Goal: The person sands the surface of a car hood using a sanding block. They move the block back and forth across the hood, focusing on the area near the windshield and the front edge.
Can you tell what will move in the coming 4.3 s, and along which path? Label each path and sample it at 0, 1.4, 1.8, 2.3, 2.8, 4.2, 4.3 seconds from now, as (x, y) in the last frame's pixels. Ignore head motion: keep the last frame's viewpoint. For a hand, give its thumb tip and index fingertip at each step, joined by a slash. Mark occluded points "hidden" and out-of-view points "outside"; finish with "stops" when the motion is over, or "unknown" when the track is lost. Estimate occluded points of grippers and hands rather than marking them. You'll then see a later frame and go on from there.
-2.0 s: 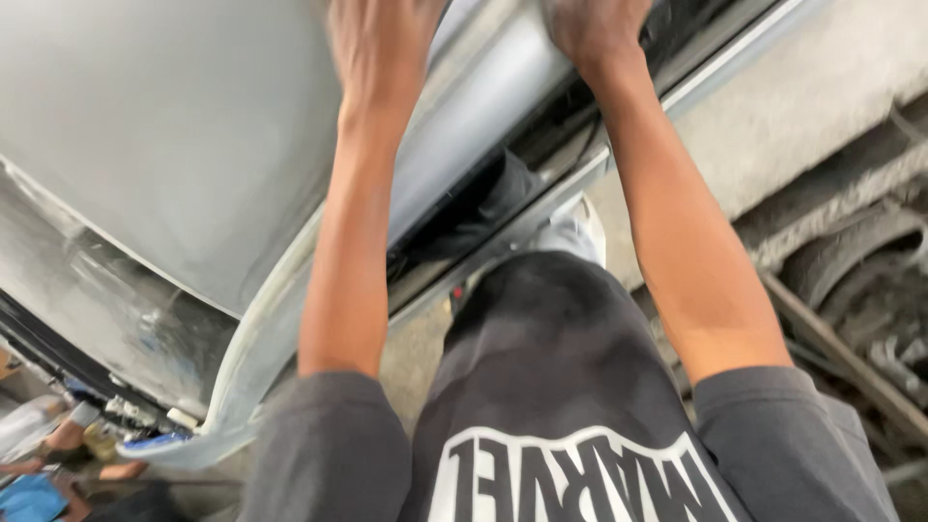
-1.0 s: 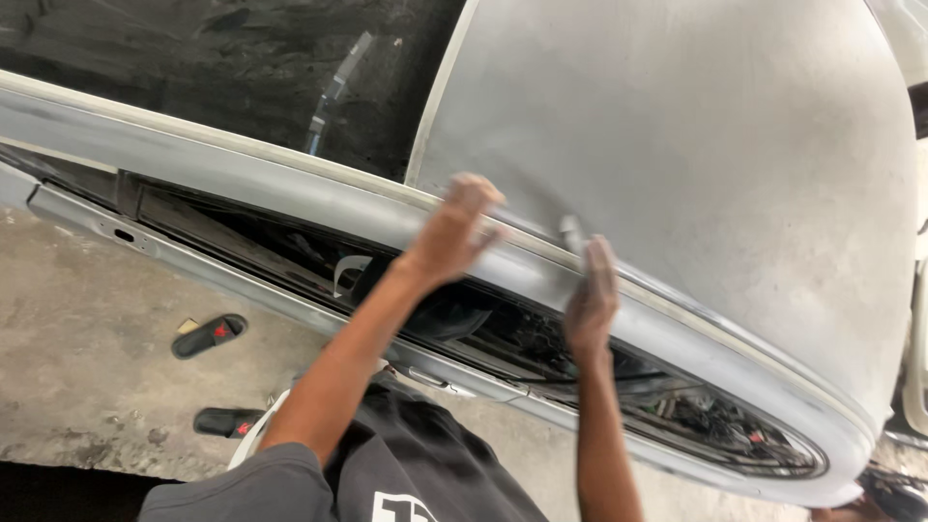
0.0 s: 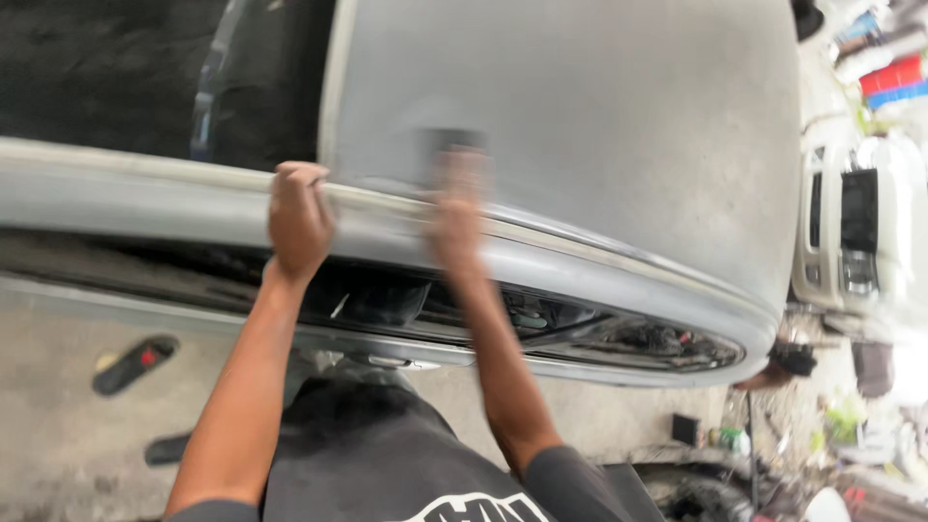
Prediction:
dark gray sandpaper pad: (452, 154) (547, 209) (433, 174) (613, 214) (607, 206) (398, 108) (392, 104)
left hand: (317, 174)/(318, 172) (284, 181)/(284, 178) (287, 182)/(288, 178) (295, 181)/(293, 170) (297, 163)/(297, 160) (320, 155)/(316, 153) (319, 153)/(317, 148)
right hand: (432, 192)/(450, 147) (534, 213)/(558, 227) (428, 180)/(442, 195) (610, 214)/(624, 238) (609, 202)/(615, 224) (398, 114)/(423, 128) (390, 113)/(418, 123)

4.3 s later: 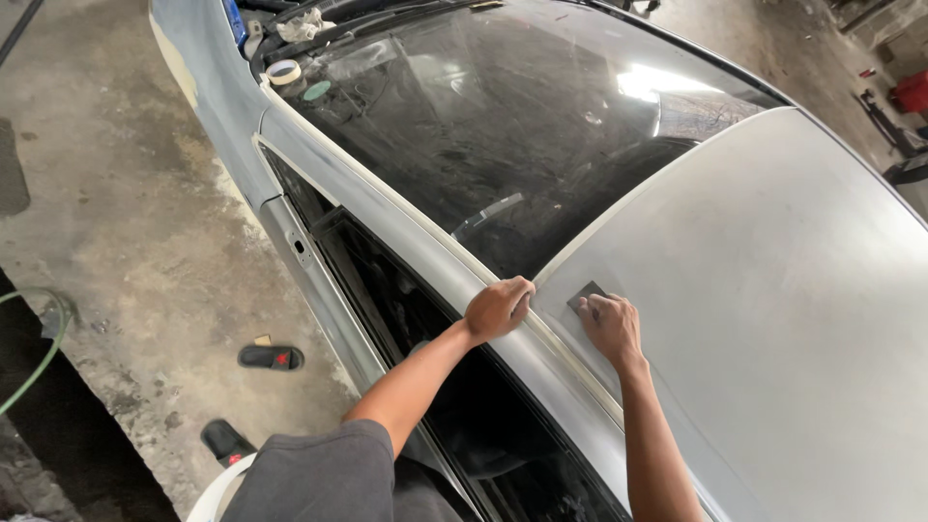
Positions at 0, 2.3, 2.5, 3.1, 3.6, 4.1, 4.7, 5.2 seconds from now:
dark gray sandpaper pad: (589, 302) (588, 315) (588, 315) (639, 401) (659, 436) (541, 322) (565, 337) (630, 337)
left hand: (529, 295)/(531, 290) (521, 284)/(523, 278) (520, 286)/(522, 280) (636, 421)/(660, 409) (646, 458)/(667, 424) (543, 371)/(525, 307) (558, 366)/(570, 329) (633, 373)/(659, 361)

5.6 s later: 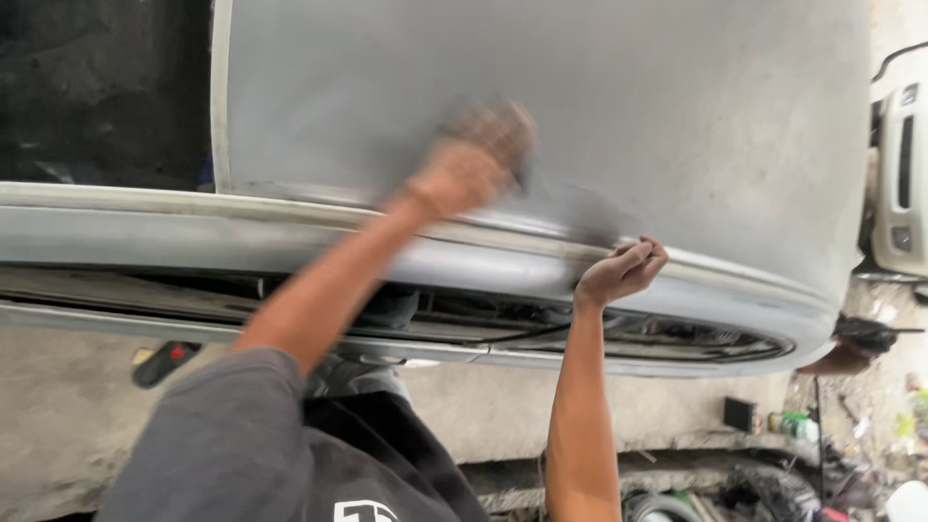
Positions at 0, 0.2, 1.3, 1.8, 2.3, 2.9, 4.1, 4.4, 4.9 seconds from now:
dark gray sandpaper pad: (493, 148) (332, 77) (453, 182) (453, 159) (436, 146) (464, 177) (492, 184) (516, 185) (407, 94)
left hand: (499, 167)/(522, 124) (383, 94)/(371, 34) (443, 139)/(447, 130) (428, 131)/(430, 111) (398, 149)/(401, 112) (456, 171)/(479, 144) (480, 203)/(498, 187) (504, 202)/(523, 182) (414, 109)/(420, 68)
right hand: (649, 245)/(637, 238) (642, 246)/(632, 241) (631, 207)/(625, 209) (606, 198)/(604, 198) (565, 209)/(560, 210) (569, 222)/(570, 218) (598, 244)/(596, 238) (613, 245)/(614, 238) (615, 244)/(615, 239)

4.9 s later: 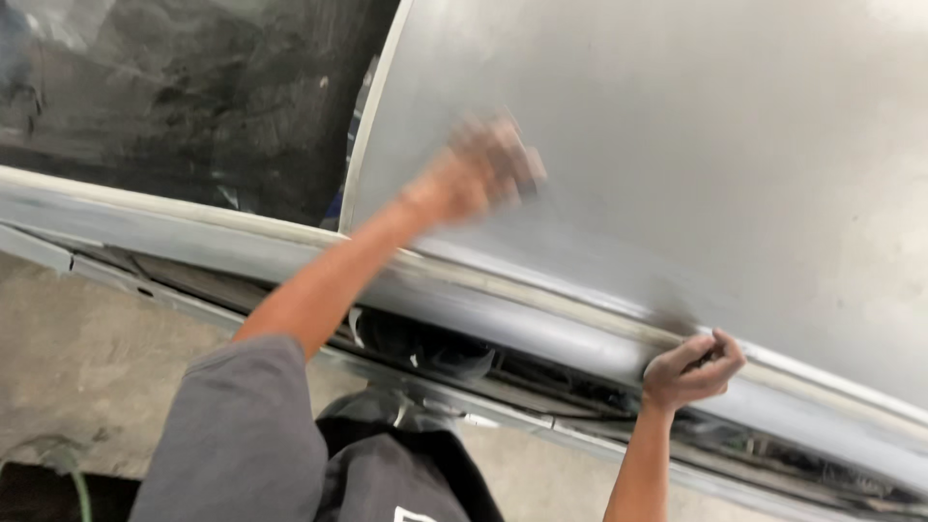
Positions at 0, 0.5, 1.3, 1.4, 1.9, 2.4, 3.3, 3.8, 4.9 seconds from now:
dark gray sandpaper pad: (508, 167) (481, 172) (421, 127) (417, 78) (425, 75) (438, 48) (414, 151) (412, 189) (428, 102)
left hand: (513, 180)/(524, 145) (477, 164)/(479, 114) (438, 140)/(420, 83) (438, 101)/(424, 55) (467, 90)/(417, 40) (488, 63)/(439, 13) (456, 183)/(416, 117) (450, 225)/(422, 166) (483, 122)/(447, 75)

